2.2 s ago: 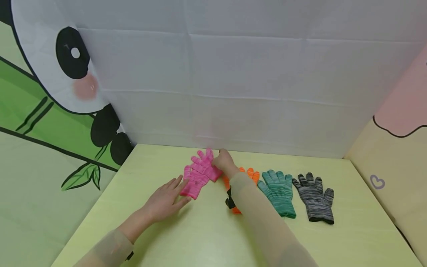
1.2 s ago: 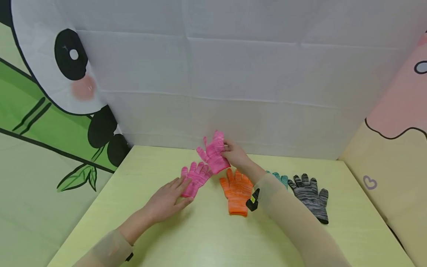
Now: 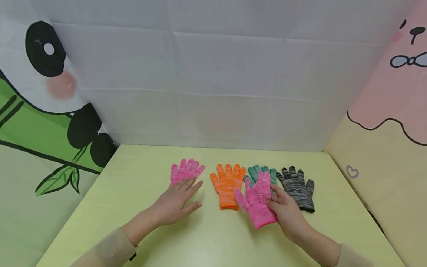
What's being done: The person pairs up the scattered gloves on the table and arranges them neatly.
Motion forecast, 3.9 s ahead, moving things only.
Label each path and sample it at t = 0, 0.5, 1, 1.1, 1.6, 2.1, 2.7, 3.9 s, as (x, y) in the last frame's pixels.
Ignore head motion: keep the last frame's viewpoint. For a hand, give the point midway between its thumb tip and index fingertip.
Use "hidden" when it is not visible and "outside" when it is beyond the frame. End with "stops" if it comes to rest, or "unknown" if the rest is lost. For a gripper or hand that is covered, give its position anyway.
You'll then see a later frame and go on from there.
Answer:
pink knit glove: (258, 200) (250, 237) stops
right hand: (260, 191) (255, 226) (260, 230) (255, 232) (239, 243) (250, 242) (251, 241) (241, 245)

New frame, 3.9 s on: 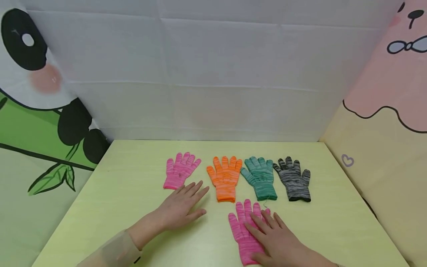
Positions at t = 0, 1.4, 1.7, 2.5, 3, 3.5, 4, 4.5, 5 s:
left hand: (202, 198) (159, 167) (159, 172) (164, 172) (165, 169) (160, 162) (161, 169) (165, 172) (167, 170)
right hand: (239, 238) (254, 236) stops

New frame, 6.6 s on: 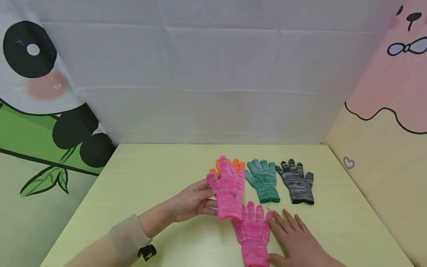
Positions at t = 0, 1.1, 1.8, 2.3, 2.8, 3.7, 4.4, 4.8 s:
pink knit glove: (229, 191) (258, 231) (254, 233) stops
left hand: (214, 182) (245, 219) (235, 220) (230, 236) (241, 252) (246, 265) outside (242, 266)
right hand: (259, 234) (277, 213) (273, 215) (269, 224) (263, 233) (265, 232) (265, 217) (267, 208)

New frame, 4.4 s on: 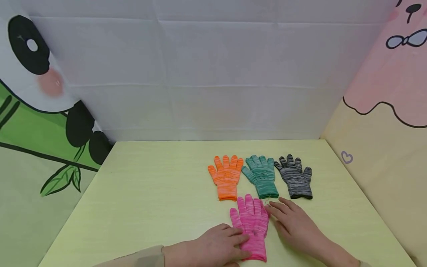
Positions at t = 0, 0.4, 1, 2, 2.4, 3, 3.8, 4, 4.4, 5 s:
right hand: (263, 213) (265, 204) (266, 204) (255, 212) (251, 217) (247, 206) (252, 217) (253, 237) (258, 245) (259, 257)

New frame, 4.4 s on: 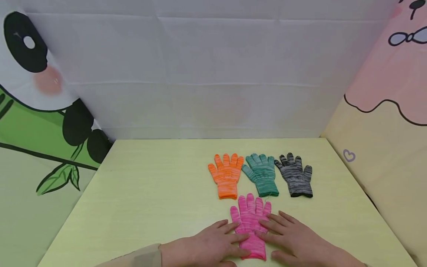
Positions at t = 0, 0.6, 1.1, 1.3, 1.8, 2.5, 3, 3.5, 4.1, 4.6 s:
right hand: (257, 243) (258, 255) (258, 254) (258, 254) (259, 253) (259, 254) (259, 251) (253, 224) stops

